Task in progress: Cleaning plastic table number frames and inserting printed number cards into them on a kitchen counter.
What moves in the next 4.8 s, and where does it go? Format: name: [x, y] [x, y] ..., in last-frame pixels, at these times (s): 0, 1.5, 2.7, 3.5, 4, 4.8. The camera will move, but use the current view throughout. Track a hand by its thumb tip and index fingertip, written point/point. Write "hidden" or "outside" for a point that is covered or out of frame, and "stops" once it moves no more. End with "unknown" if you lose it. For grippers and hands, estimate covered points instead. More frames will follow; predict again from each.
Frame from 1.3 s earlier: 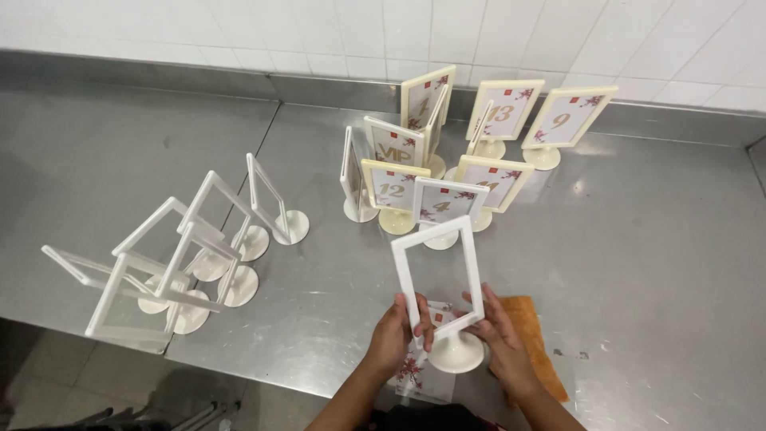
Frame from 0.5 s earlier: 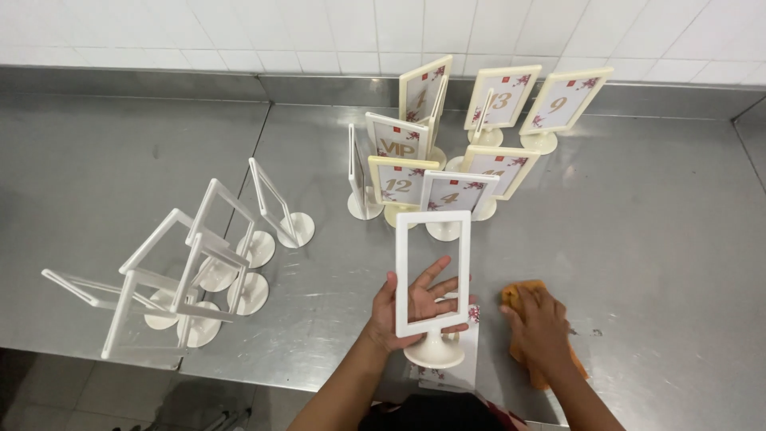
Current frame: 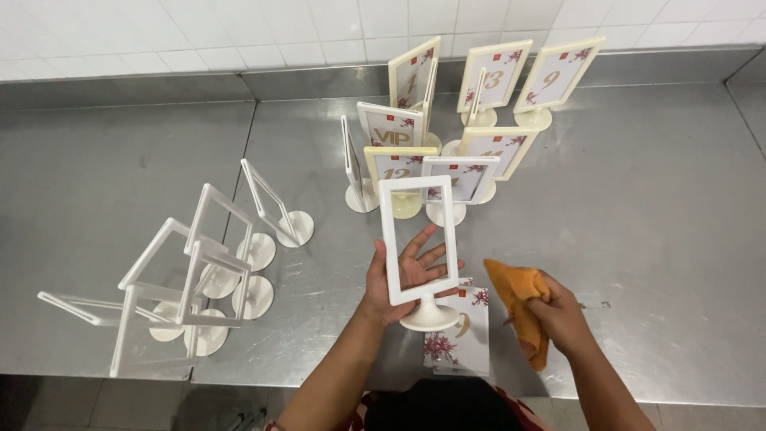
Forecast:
empty white plastic sign frame: [421, 248] [441, 255] [435, 252] [449, 263] stops
orange cloth: [521, 305] [465, 324] [476, 302] [480, 285] [481, 278] [494, 221]
left hand: [374, 240]/[435, 227] [398, 248]/[450, 233] [391, 243]/[448, 230] [402, 251]/[463, 244] [394, 246]/[463, 242] [401, 249]/[465, 246]
right hand: [529, 302]/[516, 278] [483, 329]/[462, 316] [488, 318]/[471, 292] [494, 302]/[474, 273] [495, 299]/[475, 268] [502, 243]/[494, 204]

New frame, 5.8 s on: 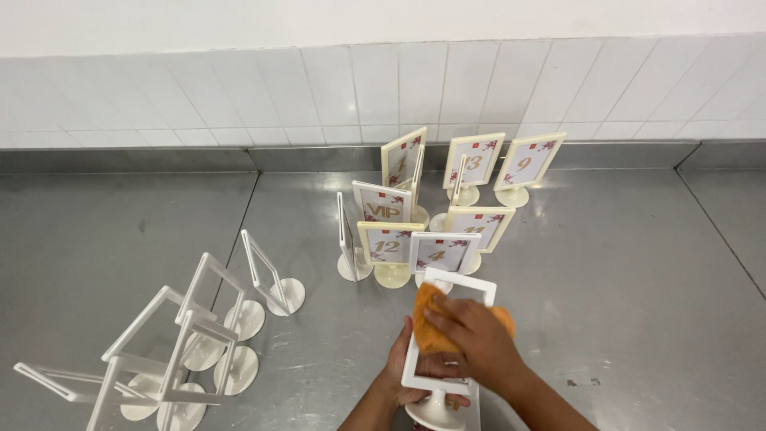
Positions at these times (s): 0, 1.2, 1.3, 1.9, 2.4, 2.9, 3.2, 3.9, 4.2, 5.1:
empty white plastic sign frame: [448, 338] [426, 318] [416, 317] [406, 321] [428, 331] [437, 316] [428, 330] [414, 321] [430, 324] [425, 323]
orange cloth: [440, 321] [431, 370] [449, 368] [507, 332] [535, 357] [535, 357] [535, 357] [509, 362] [441, 399] [465, 385]
left hand: [405, 313]/[458, 322] [382, 300]/[440, 299] [374, 300]/[432, 294] [361, 305]/[418, 301] [403, 325]/[420, 305] [367, 311]/[408, 295] [379, 315]/[441, 310] [369, 308]/[424, 296] [389, 311]/[434, 300] [384, 311]/[435, 299]
right hand: [449, 343]/[428, 311] [430, 391]/[417, 380] [448, 383]/[434, 373] [505, 354]/[504, 323] [448, 381]/[448, 339] [481, 354]/[473, 325] [476, 356]/[470, 331] [513, 356]/[504, 330] [456, 411]/[434, 392] [481, 394]/[462, 378]

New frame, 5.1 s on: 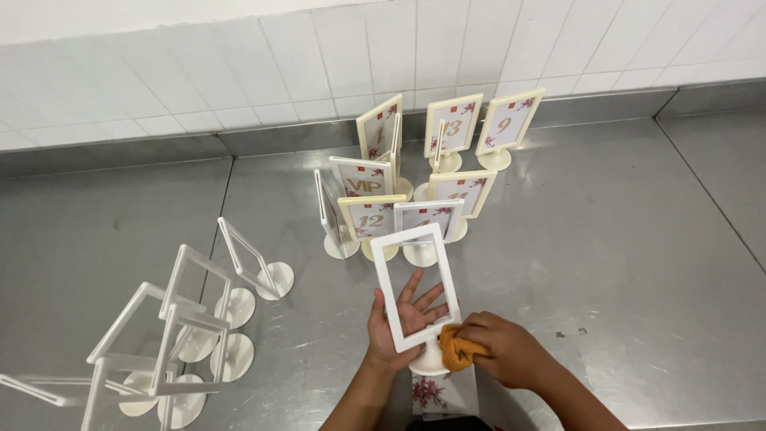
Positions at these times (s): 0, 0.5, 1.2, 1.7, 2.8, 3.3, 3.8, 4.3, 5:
empty white plastic sign frame: [416, 293] [424, 300] [412, 294] [404, 294] [411, 299] [409, 299] [421, 300] [452, 316] [440, 313]
orange cloth: [458, 348] [453, 356] [439, 330] [437, 333] [449, 324] [443, 320] [453, 312] [429, 283] [454, 280]
left hand: [375, 286]/[424, 269] [383, 291]/[433, 277] [371, 288]/[420, 274] [362, 287]/[414, 269] [368, 292]/[423, 281] [366, 291]/[421, 279] [378, 292]/[432, 282] [412, 301]/[455, 297] [408, 298]/[445, 290]
right hand: [475, 356]/[456, 342] [469, 357]/[448, 341] [462, 346]/[437, 321] [461, 347]/[440, 328] [467, 341]/[449, 317] [465, 336]/[444, 312] [476, 327]/[454, 305] [460, 307]/[437, 271] [477, 302]/[459, 265]

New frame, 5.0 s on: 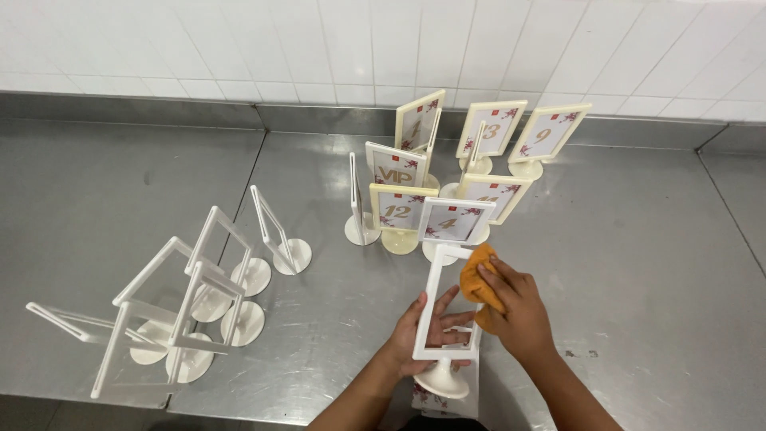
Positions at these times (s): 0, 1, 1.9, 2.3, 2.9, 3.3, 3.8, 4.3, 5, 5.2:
empty white plastic sign frame: [451, 311] [465, 320] [430, 291] [414, 289] [431, 284] [433, 269] [448, 243] [454, 233] stops
orange cloth: [480, 278] [449, 281] [447, 345] [510, 311] [536, 329] stops
clear plastic sheet: hidden hidden hidden hidden hidden [450, 362] [450, 362] [450, 362] [453, 339] [449, 349]
white frame with number 4 card: [455, 224] [455, 224] [455, 224] [455, 224] [455, 224] [455, 224] [458, 201] [465, 193] stops
cream frame with number 11 card: [493, 198] [493, 198] [493, 198] [493, 198] [493, 198] [493, 198] [505, 193] [513, 189] stops
left hand: [422, 292]/[458, 290] [433, 294]/[472, 307] [387, 273]/[440, 273] [375, 276]/[426, 273] [427, 299]/[403, 265] [413, 289]/[393, 265] [428, 269]/[410, 243] [441, 300]/[420, 264] [439, 319]/[446, 308] [441, 346]/[458, 315]
right hand: [491, 306]/[479, 267] [455, 314]/[440, 275] [458, 364]/[431, 348] [500, 335]/[500, 302] [450, 327]/[453, 309] [456, 284]/[457, 276] [474, 257]/[470, 248] [467, 289]/[475, 268] [475, 326]/[470, 315] [479, 313]/[474, 303]

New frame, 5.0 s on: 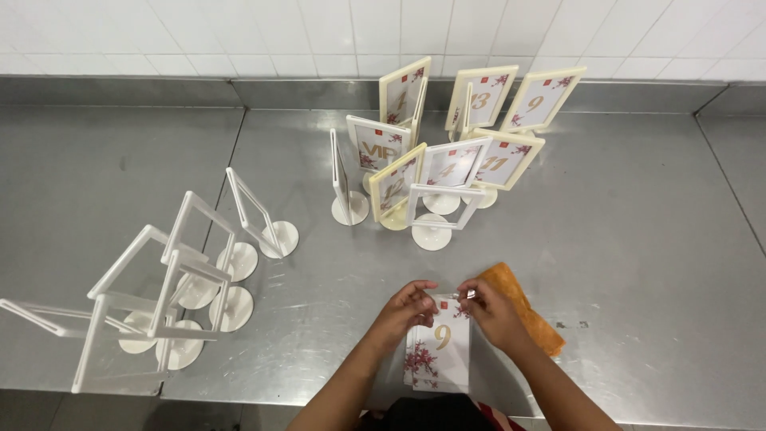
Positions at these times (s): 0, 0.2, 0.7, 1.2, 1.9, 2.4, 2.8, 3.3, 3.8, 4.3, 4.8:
orange cloth: [524, 309] [524, 309] [508, 311] [438, 317] [465, 277] [450, 288] [465, 277] [459, 298] [463, 301] [467, 284] [487, 270]
clear plastic sheet: [444, 317] [439, 327] [416, 314] [420, 322] [437, 320] [430, 315] [432, 310] [422, 308] [428, 316] [436, 320] [436, 318]
left hand: [430, 298]/[437, 286] [431, 325]/[448, 293] [421, 303]/[426, 263] [392, 280]/[431, 263] [416, 282]/[455, 275] [405, 271]/[458, 266] [404, 266]/[451, 257] [395, 264]/[436, 250] [400, 272]/[439, 257] [406, 277]/[454, 271] [410, 280]/[442, 280]
right hand: [466, 302]/[461, 292] [470, 290]/[465, 280] [508, 307]/[503, 281] [450, 338]/[431, 305] [469, 307]/[456, 269] [459, 316]/[445, 280] [471, 309]/[459, 272] [472, 332]/[456, 294] [473, 331]/[461, 298] [473, 315]/[460, 279] [492, 296]/[491, 264]

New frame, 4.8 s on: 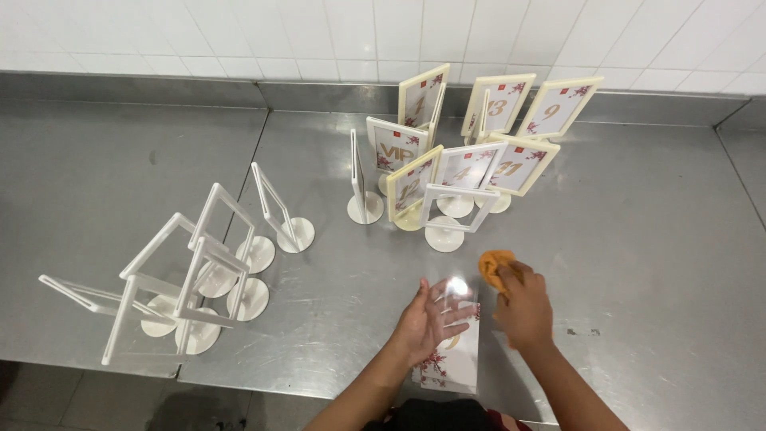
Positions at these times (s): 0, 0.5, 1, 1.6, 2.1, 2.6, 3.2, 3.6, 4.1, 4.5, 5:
orange cloth: [497, 269] [531, 301] [531, 301] [526, 298] [474, 299] [458, 302] [451, 300] [470, 284] [472, 278] [472, 268] [461, 281]
left hand: [420, 276]/[451, 279] [425, 274]/[447, 265] [418, 278]/[447, 261] [408, 269]/[445, 265] [415, 268]/[458, 265] [403, 268]/[450, 260] [413, 271]/[462, 265] [419, 276]/[466, 272] [427, 278]/[469, 279] [430, 277]/[465, 275] [412, 268]/[462, 268]
right hand: [501, 297]/[501, 265] [475, 309]/[480, 275] [439, 340]/[438, 297] [510, 312]/[525, 290] [480, 311]/[476, 288] [463, 332]/[460, 307] [457, 329]/[454, 308] [475, 308]/[472, 281] [478, 297]/[474, 268] [478, 294]/[469, 263] [467, 311]/[461, 282]

